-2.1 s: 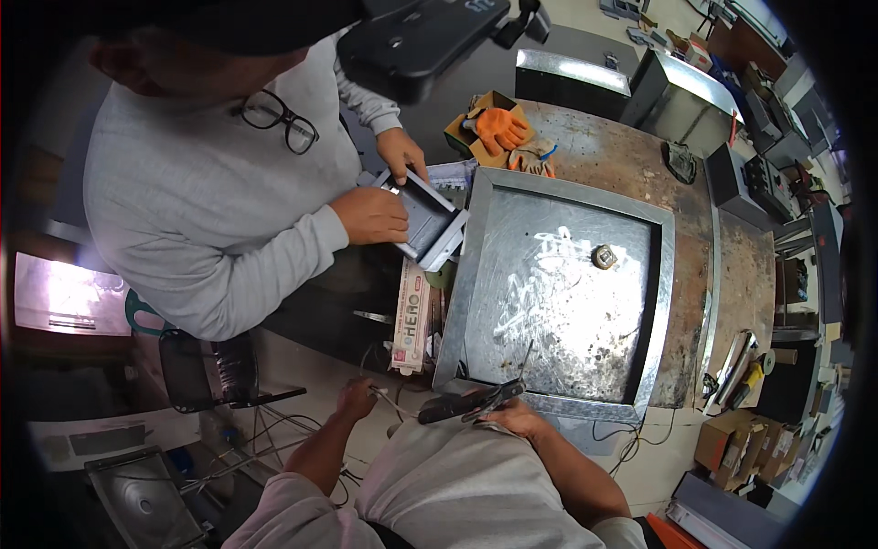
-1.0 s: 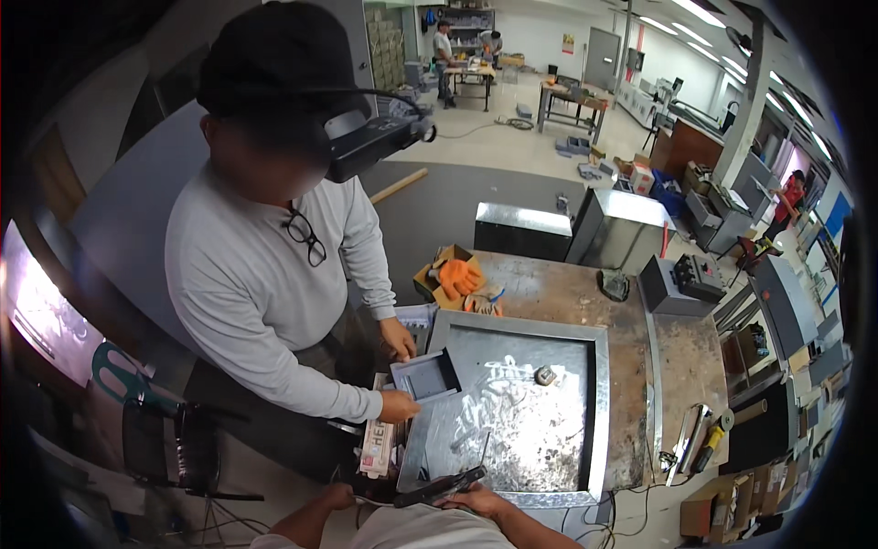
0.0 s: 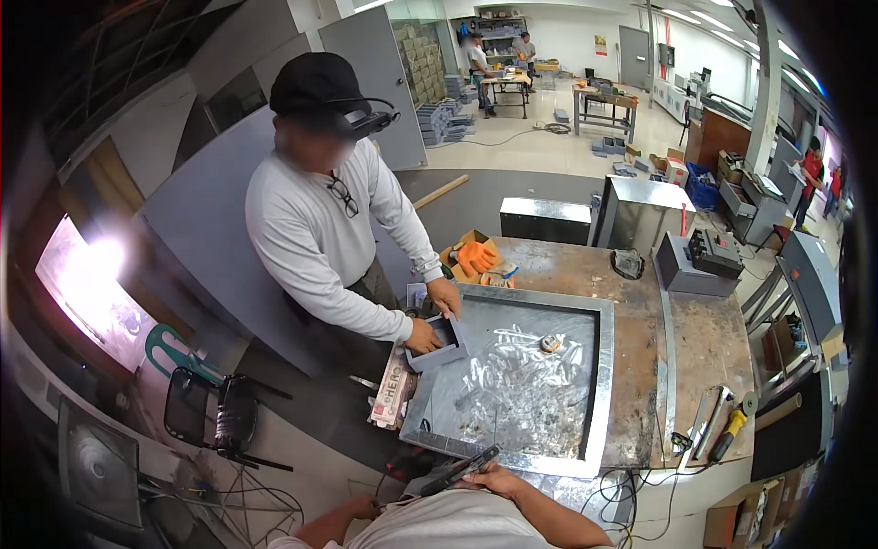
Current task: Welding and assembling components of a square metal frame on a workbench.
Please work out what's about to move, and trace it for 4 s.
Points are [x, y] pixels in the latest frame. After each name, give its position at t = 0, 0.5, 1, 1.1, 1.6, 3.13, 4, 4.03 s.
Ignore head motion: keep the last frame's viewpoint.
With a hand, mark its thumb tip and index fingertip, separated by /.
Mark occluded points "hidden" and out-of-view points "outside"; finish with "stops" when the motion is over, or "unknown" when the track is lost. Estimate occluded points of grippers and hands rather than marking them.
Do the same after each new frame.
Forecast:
black welding electrode holder with cable: [461, 471] [477, 483] [487, 479] [485, 479] [484, 484] [505, 474] [524, 459] [530, 456]
left hand: [382, 511]/[377, 509] [383, 514]/[380, 511] [392, 513]/[388, 511] [391, 515]/[389, 513] [394, 522]/[391, 522] [439, 487]/[435, 486] [439, 492]/[435, 496] [433, 493]/[429, 496]
right hand: [464, 477]/[456, 473] [479, 487]/[472, 485] [489, 484]/[481, 477] [488, 485]/[480, 479] [487, 490]/[479, 481] [514, 477]/[499, 471] [541, 458]/[520, 452] [548, 455]/[526, 450]

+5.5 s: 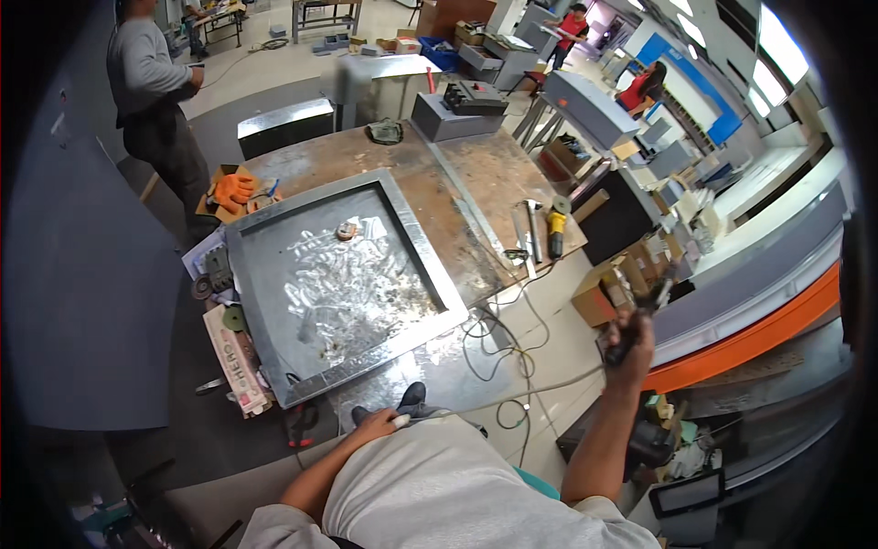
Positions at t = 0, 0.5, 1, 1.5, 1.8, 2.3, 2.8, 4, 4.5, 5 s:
black welding electrode holder with cable: [642, 313] [646, 290] [718, 203] [604, 216] [523, 258] [509, 240] [491, 235] [496, 240] stops
small tape measure: [347, 231] [347, 231] [347, 231] [347, 231] [347, 231] [347, 231] [347, 231] [344, 235] [344, 235] [429, 240]
left hand: [398, 419]/[396, 419] [339, 432]/[334, 435] [325, 439]/[319, 442] [347, 432]/[340, 432] [361, 420]/[355, 419] [369, 454]/[360, 454] [373, 440]/[366, 434] [295, 415]/[289, 417] [316, 380]/[311, 377] [331, 408]/[325, 407]
right hand: [644, 312]/[629, 308] [650, 292]/[637, 295] [695, 198]/[697, 190] [600, 227]/[598, 234] [520, 271]/[529, 266] [512, 251]/[515, 234] [493, 247]/[496, 236] [341, 251]/[339, 231] [345, 250]/[337, 238] [427, 250]/[422, 239]

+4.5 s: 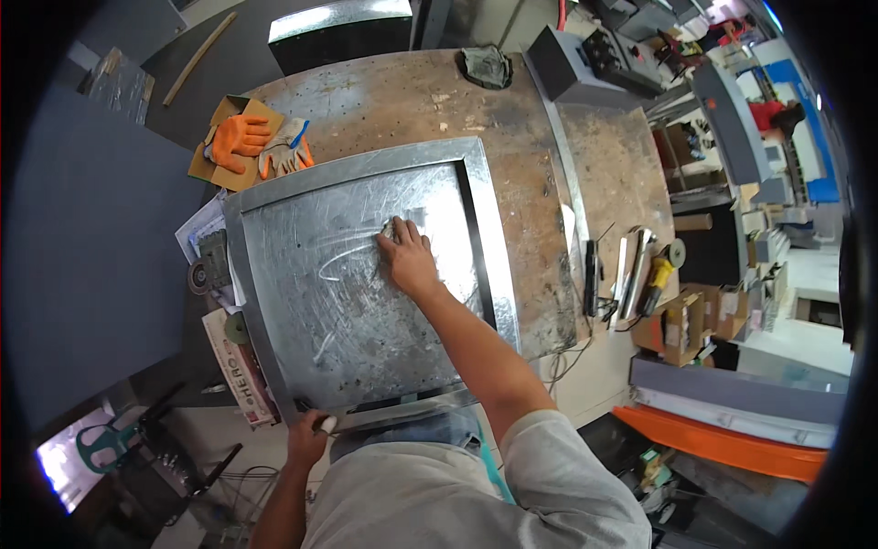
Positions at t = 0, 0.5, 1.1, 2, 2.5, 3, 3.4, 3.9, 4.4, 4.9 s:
small tape measure: [394, 231] [513, 286] [558, 313] stops
square metal frame: [370, 281] [370, 281] [370, 281] [370, 281] [370, 281] [376, 282] [376, 271] [342, 123] [365, 49] [322, 125]
left hand: [330, 423]/[325, 417] [344, 434]/[337, 428] [355, 409]/[359, 402] [362, 401]/[358, 394] [334, 406]/[327, 397] [381, 419]/[370, 411] [388, 431]/[375, 416] [373, 348]/[353, 322] [345, 434]/[338, 432] [306, 442]/[303, 440]
right hand: [391, 257]/[382, 235] [504, 301]/[503, 283] [550, 322]/[563, 301] [556, 338]/[565, 326] [412, 331]/[410, 324] [366, 165]/[364, 170] [374, 120]/[374, 121] unknown

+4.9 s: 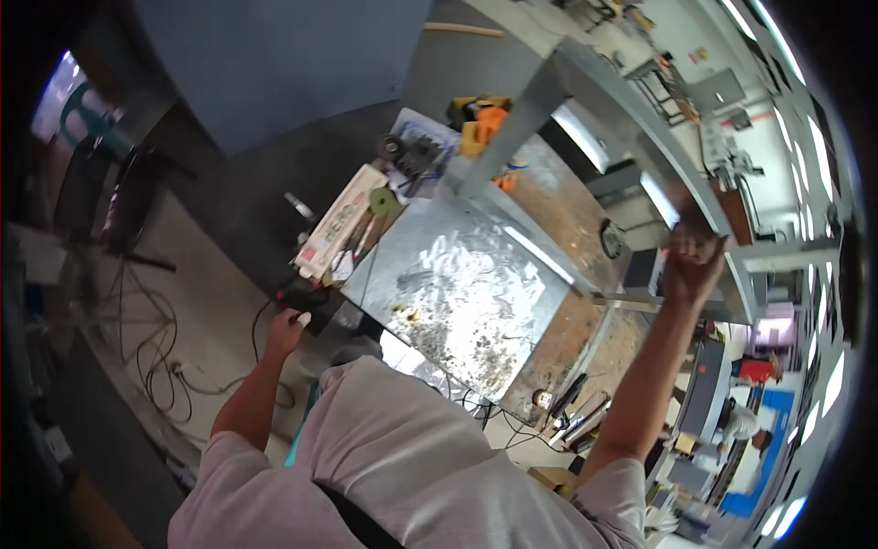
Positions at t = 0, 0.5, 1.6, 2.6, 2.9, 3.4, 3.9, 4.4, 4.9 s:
square metal frame: [604, 199] [550, 317] [549, 325] [549, 324] [539, 327] [471, 330] [474, 307] [478, 298] [482, 296]
left hand: [307, 318]/[303, 315] [374, 338]/[381, 316] [454, 341]/[488, 332] [476, 343]/[496, 327] [464, 349]/[481, 339] [363, 382]/[369, 385] [380, 364]/[381, 367] [385, 342]/[386, 346] [352, 364]/[347, 357]
right hand: [724, 243]/[710, 223] [615, 397]/[601, 378] [585, 422]/[569, 402] [591, 426]/[577, 406] [585, 433]/[571, 413] [454, 442]/[442, 438] [448, 410]/[442, 406] [452, 390]/[445, 385] [429, 429]/[431, 428]

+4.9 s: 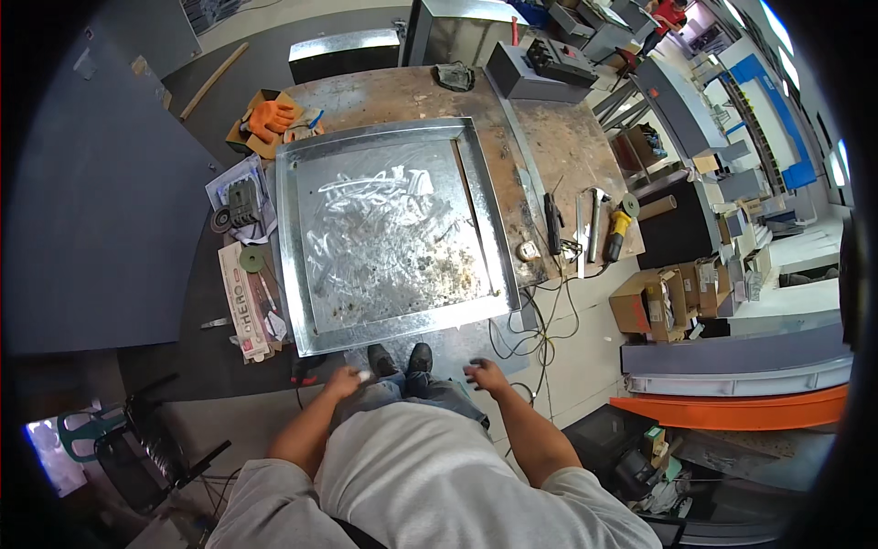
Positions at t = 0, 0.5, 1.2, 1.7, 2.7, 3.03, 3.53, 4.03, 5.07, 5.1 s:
left hand: [364, 377]/[359, 376] [353, 377]/[351, 374] [337, 379]/[330, 375] [364, 392]/[358, 390] [385, 409]/[381, 401] [394, 405]/[390, 398] stops
right hand: [464, 367]/[470, 362] [511, 398]/[515, 397] [507, 364]/[507, 366] [509, 336]/[506, 339] [523, 340]/[520, 344] [535, 347]/[531, 349] [532, 344]/[529, 347] stops

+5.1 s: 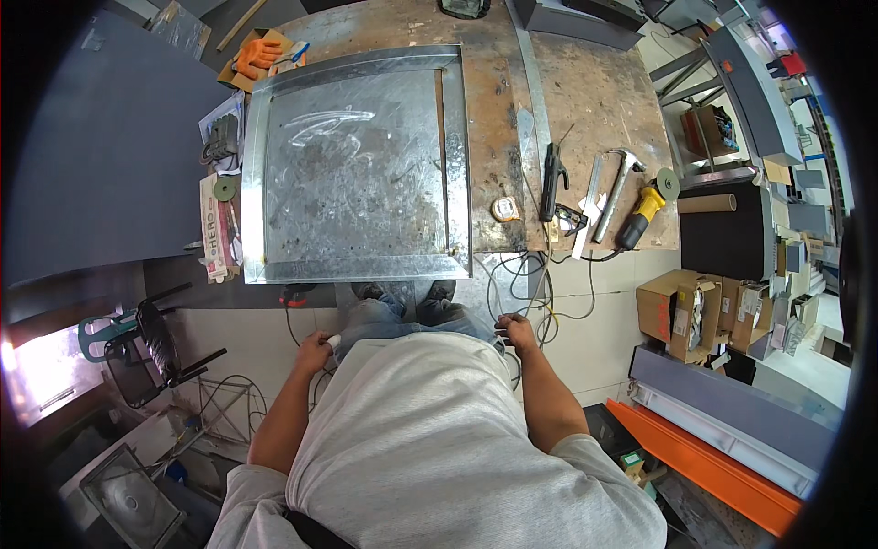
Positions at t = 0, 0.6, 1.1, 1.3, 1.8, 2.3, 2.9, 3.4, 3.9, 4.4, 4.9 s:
left hand: [329, 346]/[331, 338] [329, 345]/[330, 337] [329, 344]/[331, 336] [329, 344]/[331, 337] [329, 345]/[331, 337] [329, 344]/[331, 336] [329, 343]/[330, 336] [329, 343]/[330, 335] [330, 342]/[332, 335] [338, 341]/[336, 335] [319, 330]/[315, 323]

